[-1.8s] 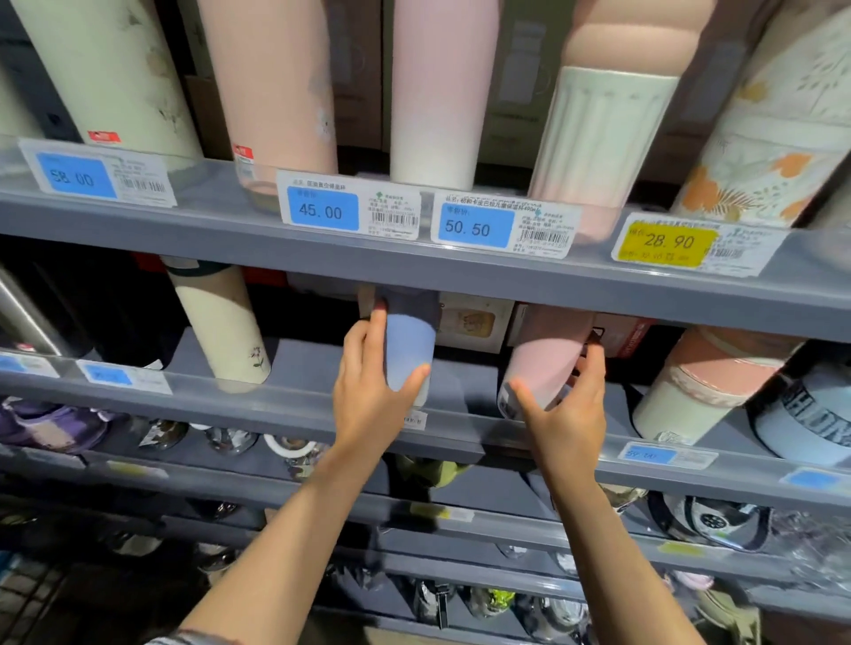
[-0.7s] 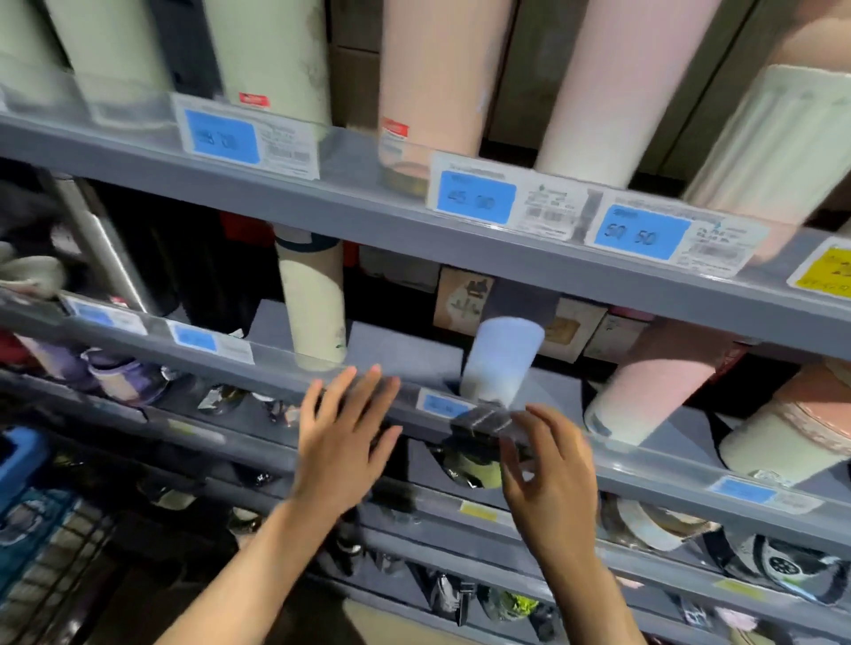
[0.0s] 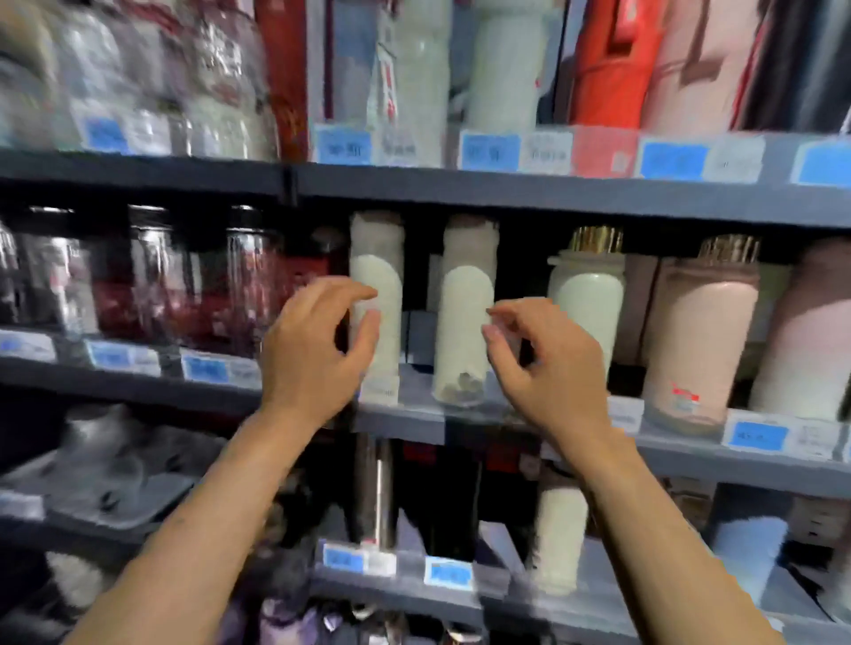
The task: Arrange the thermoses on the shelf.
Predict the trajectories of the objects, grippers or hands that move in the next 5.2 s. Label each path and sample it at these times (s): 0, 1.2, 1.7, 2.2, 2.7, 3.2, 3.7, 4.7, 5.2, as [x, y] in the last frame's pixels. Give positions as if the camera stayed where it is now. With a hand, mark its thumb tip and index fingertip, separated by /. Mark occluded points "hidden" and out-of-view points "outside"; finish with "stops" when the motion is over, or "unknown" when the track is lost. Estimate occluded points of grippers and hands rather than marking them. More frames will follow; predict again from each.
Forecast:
white cartoon bottle with red cap: [416, 73] [406, 48] [397, 43] [389, 46] [394, 48] [388, 49] [394, 51] [382, 50] [374, 50]
left hand: [368, 307]/[367, 296] [316, 151]/[305, 112] [312, 153]/[302, 110] [313, 155]/[305, 115] [315, 155]/[308, 121] [314, 155]/[306, 118] [312, 155]/[304, 115] [312, 157]/[303, 114] [312, 164]/[306, 118]
right hand: [493, 325]/[490, 315] [384, 65]/outside [392, 78]/outside [379, 75]/outside [357, 86]/outside [349, 84]/outside [357, 97]/outside [340, 78]/outside [333, 79]/outside

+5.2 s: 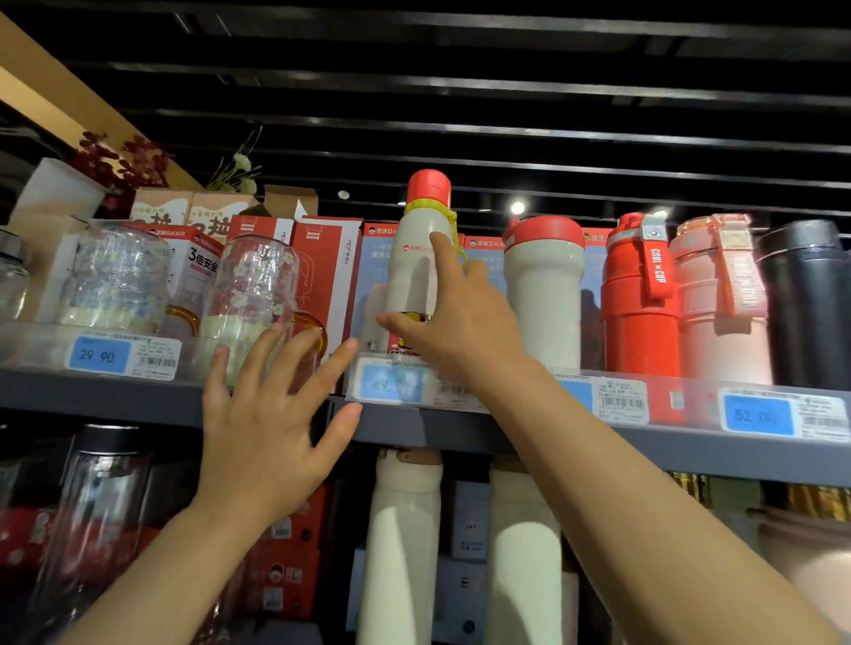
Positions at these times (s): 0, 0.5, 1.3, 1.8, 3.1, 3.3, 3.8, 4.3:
left hand: [351, 400]/[346, 346] [403, 387]/[389, 340] [409, 381]/[389, 349] [405, 387]/[392, 346] [405, 386]/[389, 347] [405, 388]/[389, 349] [404, 392]/[389, 347] [544, 402]/[517, 359]
right hand: [383, 313]/[432, 232] [504, 334]/[557, 241] [509, 337]/[578, 251] [532, 337]/[589, 251] [500, 346]/[583, 297] [499, 345]/[574, 312] [532, 322]/[600, 273] [609, 344]/[677, 300]

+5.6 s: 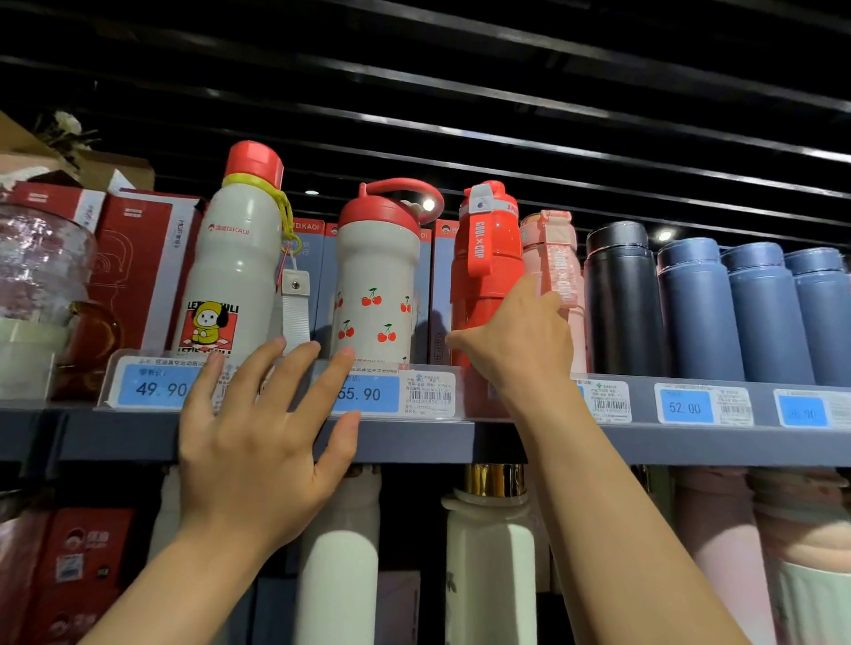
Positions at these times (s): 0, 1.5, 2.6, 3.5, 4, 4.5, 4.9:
right hand: [454, 332]/[523, 283] [522, 317]/[581, 263] [465, 315]/[513, 252] [447, 335]/[520, 261] [437, 344]/[520, 265] [438, 345]/[524, 265] [462, 341]/[521, 259]

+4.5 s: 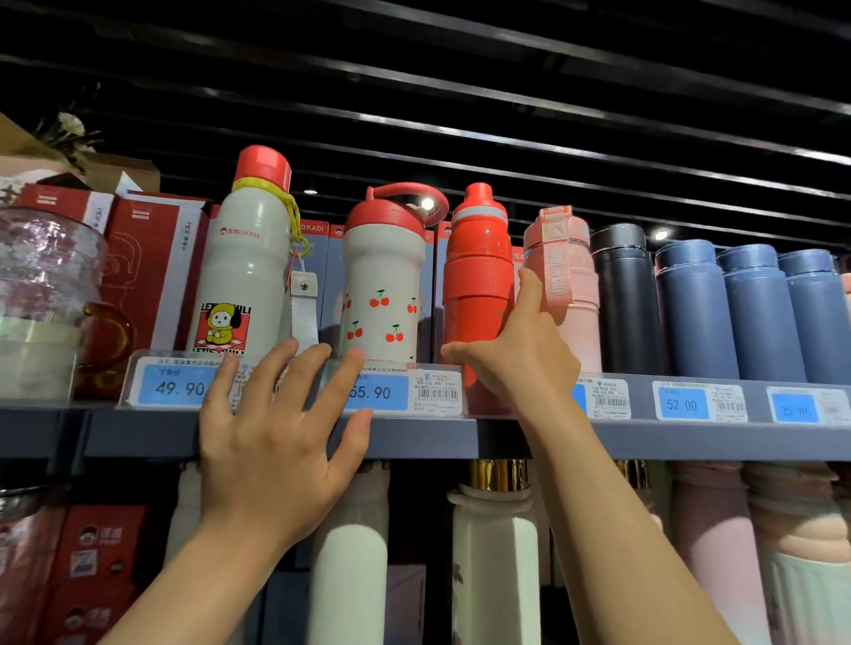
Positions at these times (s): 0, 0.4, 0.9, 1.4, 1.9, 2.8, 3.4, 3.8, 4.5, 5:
pink sports bottle with green lettering: [562, 299] [562, 299] [562, 299] [562, 299] [562, 299] [570, 298] [576, 302] [579, 305] [564, 301] [566, 301]
left hand: [354, 397]/[340, 354] [353, 395]/[338, 353] [357, 396]/[339, 356] [357, 397]/[341, 354] [382, 407]/[361, 349] [514, 400]/[479, 360] [519, 397]/[480, 359] [520, 398]/[479, 361] [511, 404]/[486, 359] [514, 405]/[484, 360]
right hand: [444, 345]/[526, 267] [467, 341]/[523, 261] [444, 347]/[512, 285] [447, 345]/[510, 288] [557, 311]/[612, 259] [540, 337]/[607, 274] [537, 334]/[611, 269] [576, 329]/[620, 262] [531, 336]/[599, 272] [528, 339]/[604, 270]

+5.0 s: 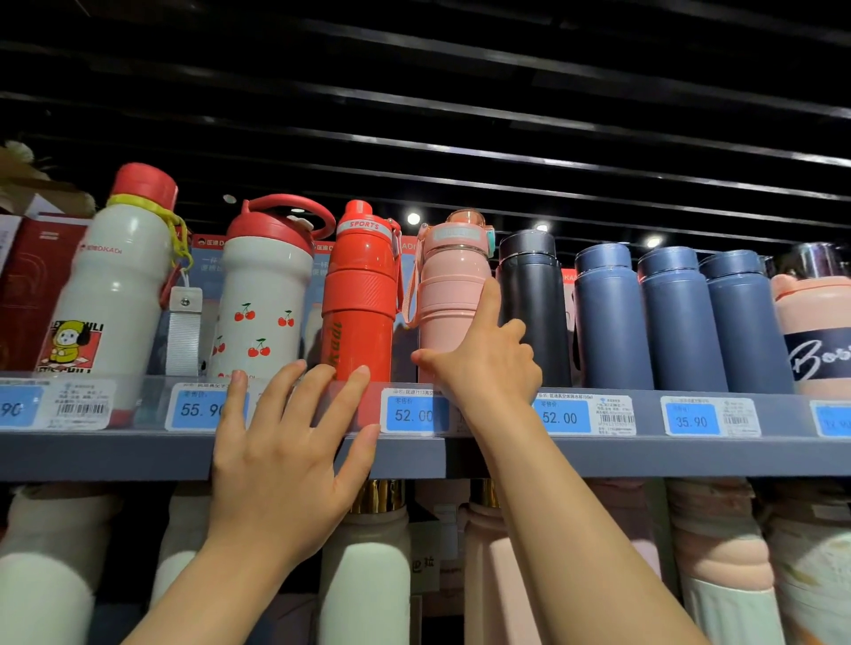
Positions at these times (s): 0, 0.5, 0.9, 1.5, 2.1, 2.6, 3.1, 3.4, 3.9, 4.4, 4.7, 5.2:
black thermos: [535, 317] [535, 317] [535, 317] [535, 317] [535, 317] [535, 317] [535, 317] [535, 317] [540, 313] [561, 312] [560, 314] [545, 314]
slate blue thermos: [612, 323] [612, 323] [612, 323] [612, 323] [612, 323] [612, 323] [612, 323] [612, 323] [615, 322] [633, 319] stops
left hand: [363, 421]/[350, 374] [361, 419]/[349, 372] [361, 416]/[346, 374] [361, 421]/[345, 376] [360, 418]/[342, 376] [359, 417]/[337, 372] [498, 409]/[476, 355] [605, 341]/[573, 270] [579, 360]/[543, 264] [594, 348]/[547, 260] [603, 351]/[551, 266] [585, 350]/[542, 269]
right hand: [414, 350]/[495, 277] [477, 342]/[522, 278] [495, 354]/[512, 317] [433, 348]/[495, 281] [439, 337]/[489, 280] [617, 406]/[619, 381] [623, 412]/[617, 383] [638, 361]/[656, 307] [594, 363]/[628, 279] [629, 353]/[662, 275] [621, 354]/[673, 282] [634, 350]/[679, 280]

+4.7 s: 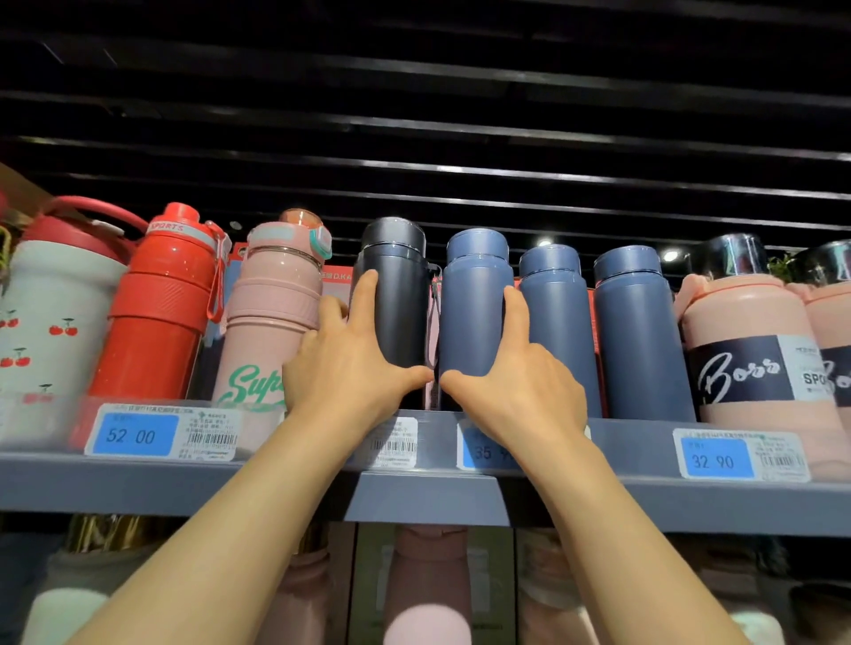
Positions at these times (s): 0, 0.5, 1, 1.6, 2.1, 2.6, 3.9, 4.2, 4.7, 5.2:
slate blue thermos: [558, 335] [558, 335] [558, 335] [558, 335] [558, 335] [557, 332] [585, 334] [583, 333] [579, 330] [598, 334]
slate blue thermos: [641, 339] [641, 339] [641, 339] [641, 339] [641, 339] [642, 335] [665, 335] [666, 334] [672, 333] [707, 337]
left hand: [432, 365]/[368, 266] [414, 363]/[356, 269] [397, 356]/[358, 267] [401, 362]/[358, 274] [553, 343]/[534, 279] [621, 376]/[568, 285] [633, 378]/[559, 282] [635, 385]/[558, 283] [608, 375]/[539, 284] [522, 488]/[518, 456]
right hand: [446, 367]/[517, 281] [458, 363]/[522, 279] [465, 366]/[532, 286] [451, 378]/[524, 297] [613, 348]/[657, 291] [627, 374]/[671, 307] [652, 373]/[707, 306] [637, 376]/[714, 327] [637, 369]/[705, 324] [656, 470]/[655, 410]

